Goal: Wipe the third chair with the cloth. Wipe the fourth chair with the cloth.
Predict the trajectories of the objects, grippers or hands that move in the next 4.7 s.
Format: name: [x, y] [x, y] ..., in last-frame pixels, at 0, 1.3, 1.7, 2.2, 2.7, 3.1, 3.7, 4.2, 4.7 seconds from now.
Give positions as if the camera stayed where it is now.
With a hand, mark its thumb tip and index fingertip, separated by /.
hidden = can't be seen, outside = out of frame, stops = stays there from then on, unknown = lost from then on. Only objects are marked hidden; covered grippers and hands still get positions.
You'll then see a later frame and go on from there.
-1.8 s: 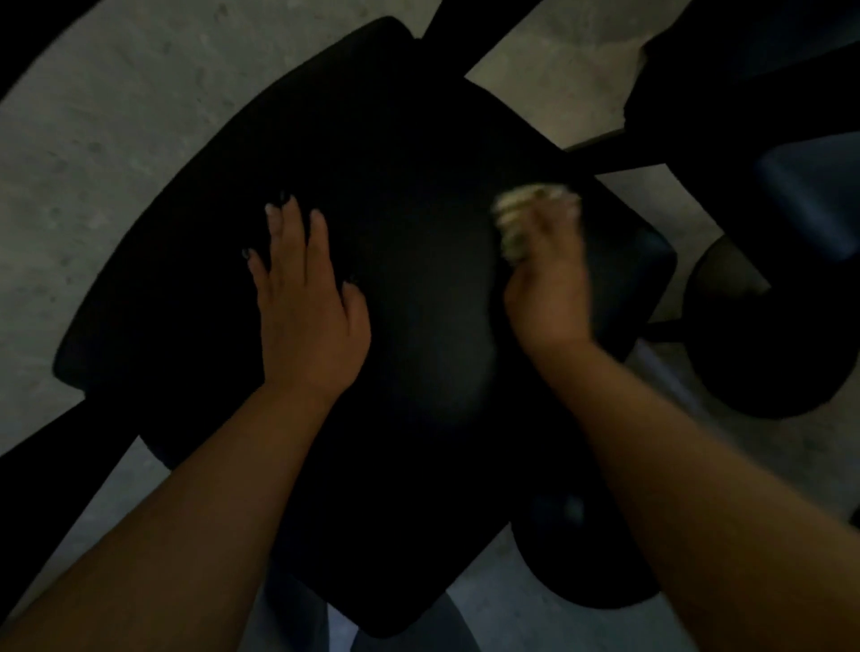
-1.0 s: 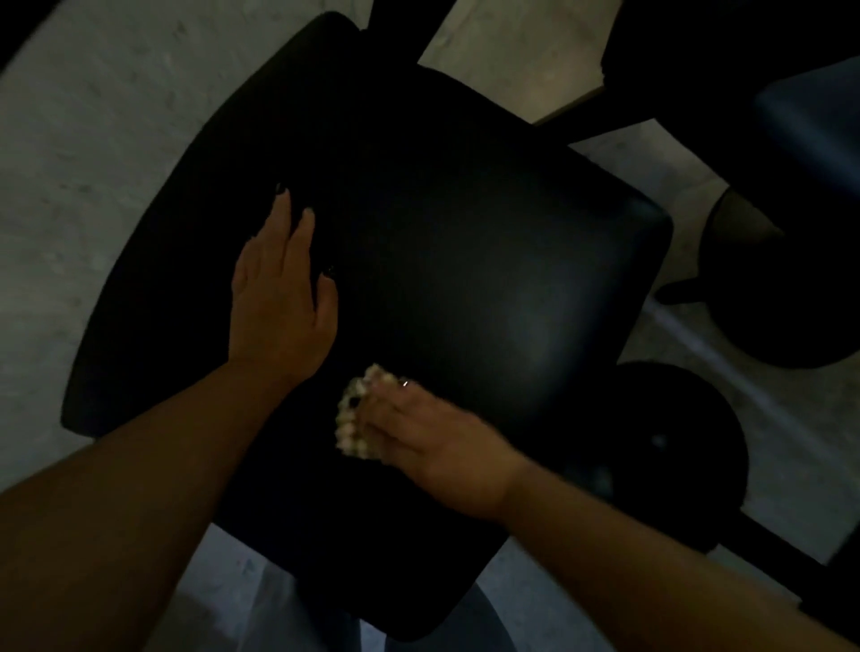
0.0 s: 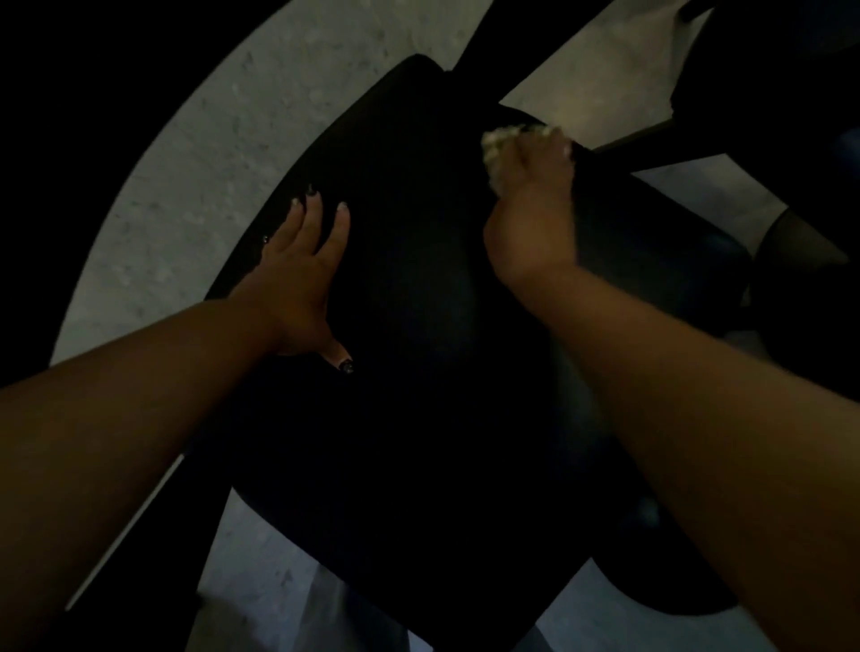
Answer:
checkered cloth: [519, 152] [610, 535] outside outside hidden hidden hidden hidden hidden
left hand: [354, 377]/[344, 204] [468, 432]/[543, 314] [462, 449]/[483, 360] outside unknown
right hand: [508, 194]/[506, 139] [599, 560]/[589, 535] outside outside unknown

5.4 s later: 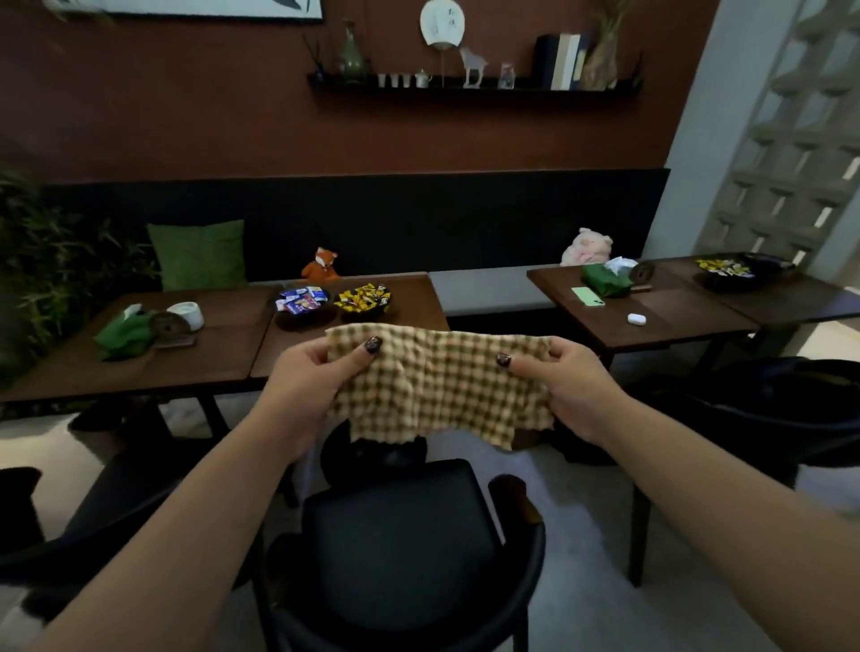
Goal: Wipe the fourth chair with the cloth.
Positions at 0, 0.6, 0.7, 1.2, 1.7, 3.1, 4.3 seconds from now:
checkered cloth: [441, 384] [426, 316] [429, 303] [417, 280] [433, 269] [431, 270] [560, 533]
left hand: [377, 348]/[376, 351] [323, 292]/[342, 301] [327, 275]/[343, 284] [328, 275]/[334, 257] [346, 229]/[354, 248] [386, 198]/[432, 225] [496, 496]/[497, 495]
right hand: [505, 360]/[506, 349] [516, 263]/[501, 272] [515, 248]/[500, 259] [502, 243]/[486, 244] [513, 207]/[498, 219] [437, 185]/[410, 197] [559, 506]/[559, 510]

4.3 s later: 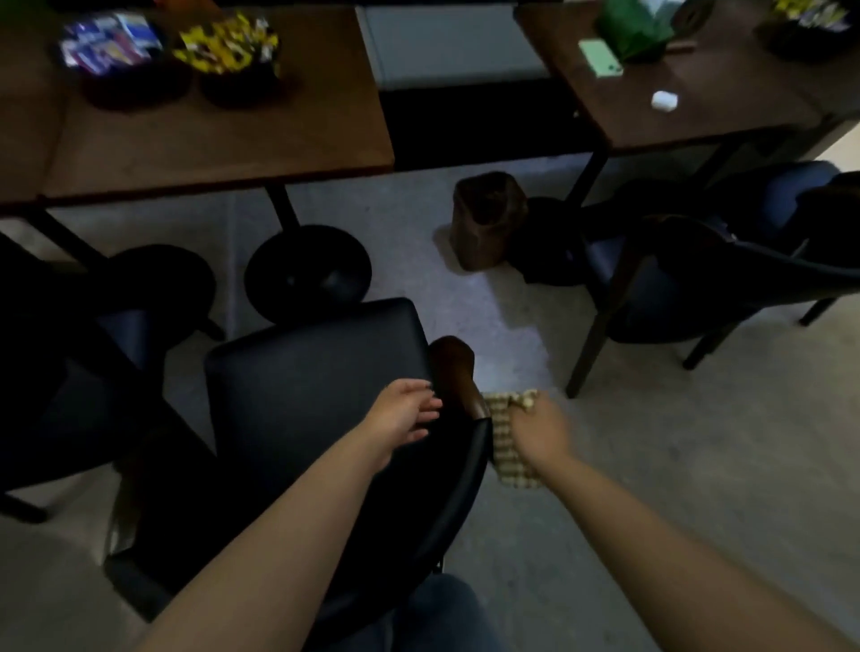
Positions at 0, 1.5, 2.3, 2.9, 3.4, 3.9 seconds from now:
checkered cloth: [509, 438] [452, 346] [436, 313] [432, 259] [365, 218] [16, 277]
black padded chair with wooden arms: [309, 457] [285, 362] [282, 338] [290, 343] stops
left hand: [427, 390]/[430, 383] [399, 352]/[397, 395] [390, 324]/[392, 357] [367, 278]/[372, 273] [274, 241]/[290, 226] outside
right hand: [513, 404]/[512, 407] [410, 350]/[418, 347] [397, 313]/[405, 312] [435, 240]/[426, 239] [367, 167]/[350, 190] outside

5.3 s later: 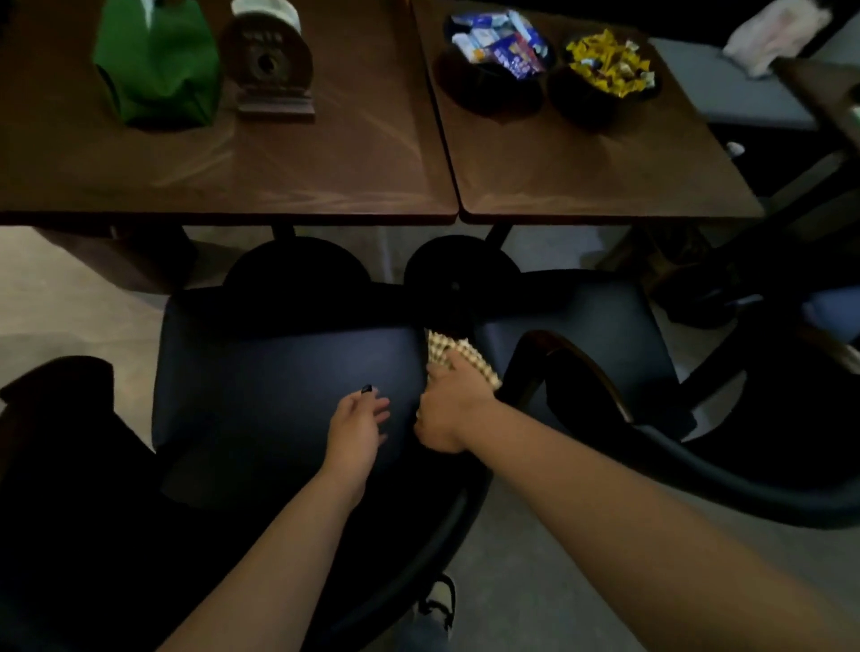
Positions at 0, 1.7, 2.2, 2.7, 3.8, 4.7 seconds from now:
checkered cloth: [457, 363] [469, 354] [484, 382] hidden [458, 447] [348, 619]
left hand: [368, 391]/[381, 393] [457, 423]/[446, 387] [457, 415]/[448, 385] [460, 416]/[447, 424] outside/[349, 616] outside/[188, 633]
right hand: [410, 419]/[420, 401] [471, 364]/[466, 342] [475, 375]/[459, 388] [468, 385]/[451, 392] [489, 428]/[487, 475] [367, 629]/[368, 621]

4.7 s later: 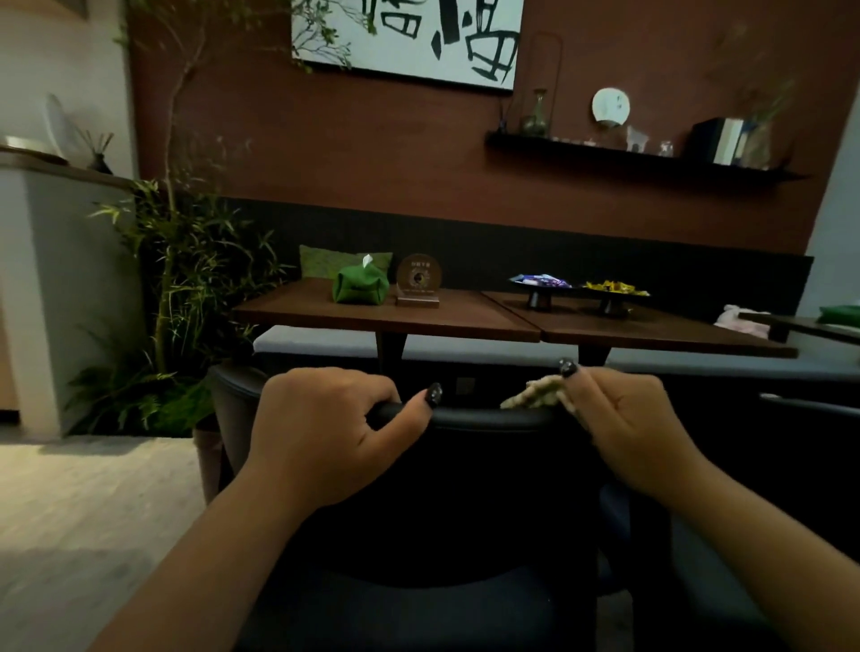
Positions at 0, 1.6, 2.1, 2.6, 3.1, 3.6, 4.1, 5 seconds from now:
checkered cloth: [542, 394] [547, 440] [533, 457] [371, 419] [473, 448] [474, 437] [418, 415] [214, 386]
left hand: [428, 384]/[391, 421] [550, 358]/[548, 370] [544, 424]/[535, 395] [544, 416]/[498, 403] [482, 412]/[448, 414] [496, 448]/[476, 383] [421, 419]/[425, 391] [192, 409]/[239, 417]
right hand: [563, 365]/[560, 414] [529, 342]/[518, 315] [514, 377]/[501, 383] [514, 382]/[507, 392] [521, 374]/[506, 386] [520, 381]/[517, 401] [517, 372]/[513, 398] [512, 371]/[508, 395]

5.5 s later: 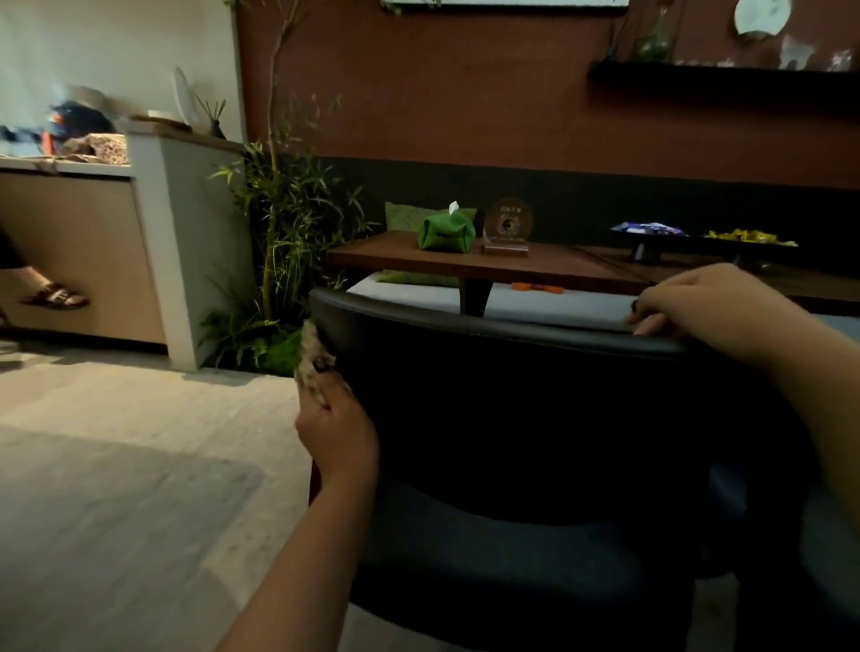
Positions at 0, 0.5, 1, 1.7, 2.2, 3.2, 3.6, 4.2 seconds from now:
checkered cloth: [313, 363] [328, 342] [303, 296] [350, 369] [384, 424] [407, 392] [388, 386] [449, 341]
left hand: [309, 368]/[322, 367] [325, 352]/[347, 351] [298, 314]/[326, 310] [361, 379]/[346, 365] [392, 421]/[355, 406] [400, 431]/[377, 377] [389, 438]/[382, 389] [377, 269]/[402, 303]
right hand: [629, 304]/[622, 334] [633, 299]/[639, 333] [637, 301]/[666, 364] [637, 301]/[669, 364] [645, 302]/[670, 361] [423, 426]/[397, 387] [424, 428]/[399, 410] [462, 384]/[433, 350]

